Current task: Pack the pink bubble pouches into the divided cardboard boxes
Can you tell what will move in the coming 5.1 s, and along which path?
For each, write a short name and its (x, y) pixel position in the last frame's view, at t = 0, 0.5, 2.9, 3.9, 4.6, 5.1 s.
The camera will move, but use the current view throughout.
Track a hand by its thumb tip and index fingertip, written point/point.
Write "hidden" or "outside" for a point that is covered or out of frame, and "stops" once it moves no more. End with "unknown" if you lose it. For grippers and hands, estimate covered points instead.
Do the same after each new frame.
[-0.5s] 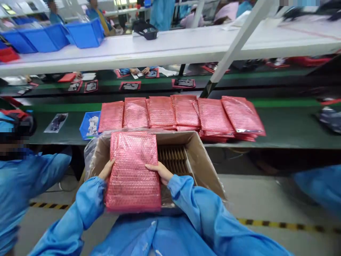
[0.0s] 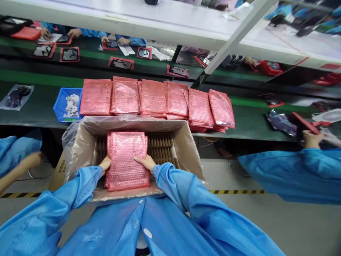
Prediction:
stack of pink bubble pouches: (127, 161) (122, 160) (120, 158) (124, 161) (128, 157) (127, 159)
pink bubble pouch: hidden (155, 155) hidden (171, 151) (175, 147) (168, 146)
left hand: (122, 161)/(119, 155) (125, 159)/(121, 155) (121, 152)/(119, 153) (120, 154)/(120, 154) (121, 152)/(121, 152) (114, 149)/(117, 155)
right hand: (134, 159)/(135, 156) (157, 154)/(159, 151) unknown

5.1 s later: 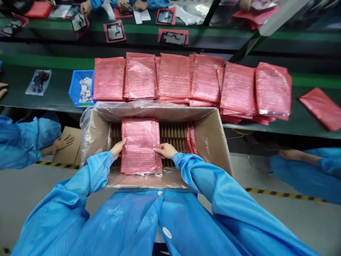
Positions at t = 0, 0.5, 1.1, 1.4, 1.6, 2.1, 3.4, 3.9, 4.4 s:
pink bubble pouch: hidden hidden (182, 154) (195, 152) (181, 148) (181, 148) hidden (179, 154) (179, 154)
left hand: (127, 137)/(130, 142) (131, 138)/(132, 143) (136, 147)/(135, 143) (137, 147)/(135, 143) (136, 146)/(135, 143) (137, 146)/(135, 143) (136, 147)/(134, 143) (130, 140)/(130, 143) (136, 146)/(133, 144)
right hand: (152, 150)/(158, 153) (154, 147)/(159, 147) (205, 150)/(207, 141) (218, 149)/(223, 137) (199, 143)/(202, 131) (198, 145)/(204, 132) unknown

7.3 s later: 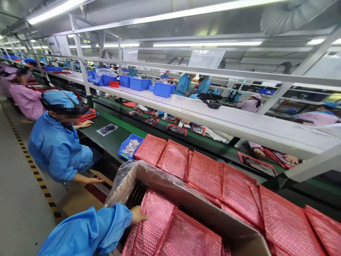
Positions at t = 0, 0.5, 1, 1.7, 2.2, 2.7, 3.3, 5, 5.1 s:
stack of pink bubble pouches: (149, 224) (154, 237) (153, 228) (152, 226) (153, 230) (156, 229) (149, 230) (152, 233) (154, 232)
pink bubble pouch: hidden outside outside outside outside (209, 249) hidden hidden hidden
pink bubble pouch: hidden hidden hidden hidden hidden hidden outside (214, 244) (214, 244)
left hand: (148, 220)/(148, 215) (150, 220)/(146, 218) (151, 217)/(145, 214) (151, 217)/(144, 215) (150, 213)/(145, 216) (154, 223)/(151, 214) (147, 222)/(144, 217) (150, 218)/(142, 217) (152, 220)/(144, 217)

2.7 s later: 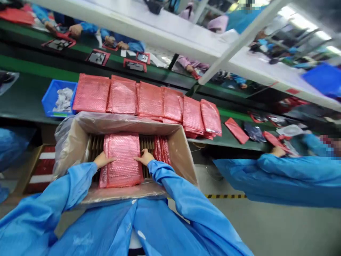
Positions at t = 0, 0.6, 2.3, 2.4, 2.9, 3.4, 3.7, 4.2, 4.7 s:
pink bubble pouch: hidden (150, 164) (159, 146) (159, 146) (159, 146) hidden hidden hidden hidden
pink bubble pouch: hidden hidden hidden hidden (136, 158) (156, 157) (170, 156) (152, 153) (151, 151)
left hand: (118, 160)/(116, 154) (114, 160)/(112, 158) (114, 158)/(108, 161) (115, 158)/(109, 160) stops

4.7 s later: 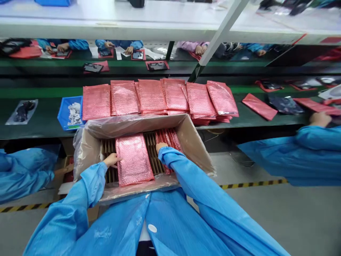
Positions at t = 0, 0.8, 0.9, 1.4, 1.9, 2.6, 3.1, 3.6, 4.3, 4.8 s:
stack of pink bubble pouches: (133, 160) (125, 166) (130, 165) (133, 164) (135, 164) (134, 164) hidden hidden hidden hidden
pink bubble pouch: hidden (142, 156) (155, 155) (172, 156) (174, 155) (160, 149) (157, 142) hidden hidden hidden
pink bubble pouch: hidden hidden hidden hidden hidden hidden (142, 161) (164, 154) (155, 150) (178, 148)
left hand: (124, 159)/(123, 160) (127, 161)/(123, 163) (127, 162)/(123, 163) (126, 164)/(124, 164) (127, 164)/(126, 164) (128, 162)/(125, 162) (136, 154)/(137, 155) (166, 206)/(174, 192) (166, 202)/(170, 195) (219, 187)/(216, 187)
right hand: (154, 151)/(157, 149) (150, 151)/(152, 148) (160, 149)/(161, 143) (179, 150)/(179, 139) (176, 145)/(176, 134) (159, 154)/(158, 146) (150, 154)/(151, 148) (166, 150)/(167, 137) (155, 156)/(154, 147) (178, 152)/(173, 147)

